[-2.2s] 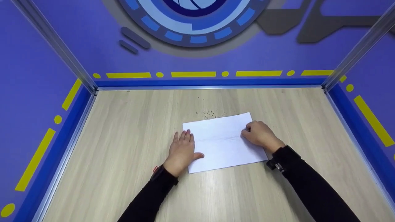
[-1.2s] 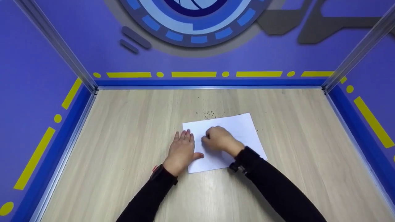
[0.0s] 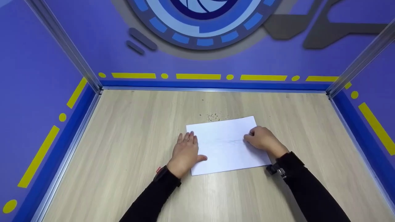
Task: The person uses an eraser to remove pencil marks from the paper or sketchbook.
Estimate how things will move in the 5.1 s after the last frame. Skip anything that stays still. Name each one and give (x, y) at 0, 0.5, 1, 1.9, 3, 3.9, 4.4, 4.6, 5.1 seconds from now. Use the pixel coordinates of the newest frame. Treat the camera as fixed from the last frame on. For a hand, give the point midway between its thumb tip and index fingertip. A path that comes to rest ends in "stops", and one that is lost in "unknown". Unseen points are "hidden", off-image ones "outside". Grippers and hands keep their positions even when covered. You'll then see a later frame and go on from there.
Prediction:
small dark eraser: (250, 134) (229, 134) (206, 138) (249, 134) (207, 139) (257, 136) (250, 136) (235, 136) (211, 140)
right hand: (252, 140) (230, 142) (209, 145) (252, 140) (210, 147) (261, 143) (252, 142) (237, 143) (214, 148)

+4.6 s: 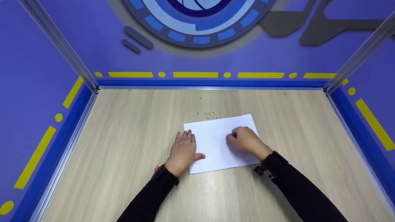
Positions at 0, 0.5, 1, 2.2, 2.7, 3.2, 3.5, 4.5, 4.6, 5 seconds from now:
small dark eraser: (233, 134) (209, 138) (235, 136) (221, 136) (209, 138) (251, 134) (253, 135) (205, 135) (206, 135) (230, 132)
right hand: (234, 141) (212, 146) (235, 144) (222, 143) (213, 145) (252, 141) (255, 141) (208, 142) (209, 142) (232, 139)

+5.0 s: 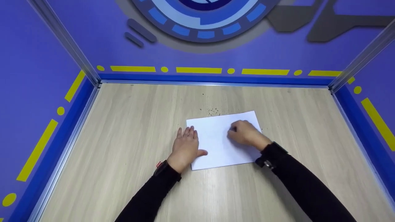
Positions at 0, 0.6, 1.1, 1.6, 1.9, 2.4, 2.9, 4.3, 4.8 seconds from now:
small dark eraser: (233, 129) (250, 128) (221, 133) (227, 132) (251, 131) (261, 132) (259, 130) (258, 127) (253, 126)
right hand: (234, 136) (251, 135) (224, 139) (230, 138) (252, 138) (261, 137) (258, 136) (259, 134) (252, 132)

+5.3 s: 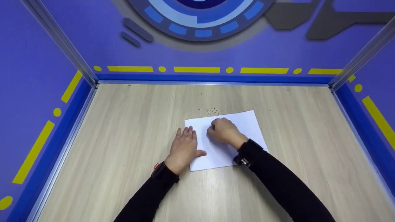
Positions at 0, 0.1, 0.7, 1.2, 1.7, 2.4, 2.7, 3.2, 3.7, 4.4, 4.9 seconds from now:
small dark eraser: (212, 127) (216, 127) (249, 124) (225, 131) (209, 134) (261, 130) (246, 133) (201, 140) (219, 139) (262, 139) (216, 138)
right hand: (216, 133) (218, 133) (252, 131) (226, 137) (212, 141) (263, 137) (246, 140) (204, 148) (222, 147) (264, 145) (218, 146)

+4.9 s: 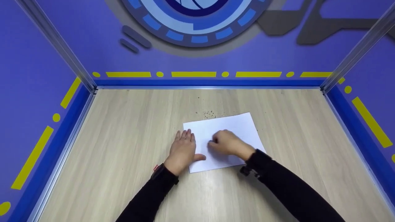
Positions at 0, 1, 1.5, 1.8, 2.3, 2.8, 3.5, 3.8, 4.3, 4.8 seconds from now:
small dark eraser: (214, 140) (257, 135) (243, 136) (219, 137) (213, 138) (256, 136) (223, 137) (205, 141) (245, 136) (257, 135)
right hand: (216, 147) (260, 142) (243, 144) (220, 143) (216, 145) (258, 142) (226, 145) (208, 149) (245, 143) (258, 142)

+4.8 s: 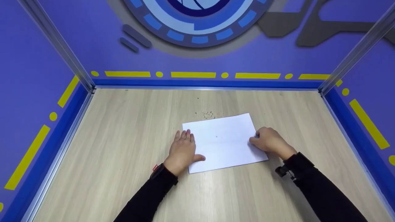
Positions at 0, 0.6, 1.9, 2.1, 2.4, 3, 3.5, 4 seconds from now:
small dark eraser: (256, 136) (210, 142) (230, 141) (215, 142) (222, 142) (258, 139) (237, 136) (207, 137)
right hand: (258, 142) (214, 150) (234, 147) (219, 150) (225, 149) (260, 146) (239, 143) (209, 145)

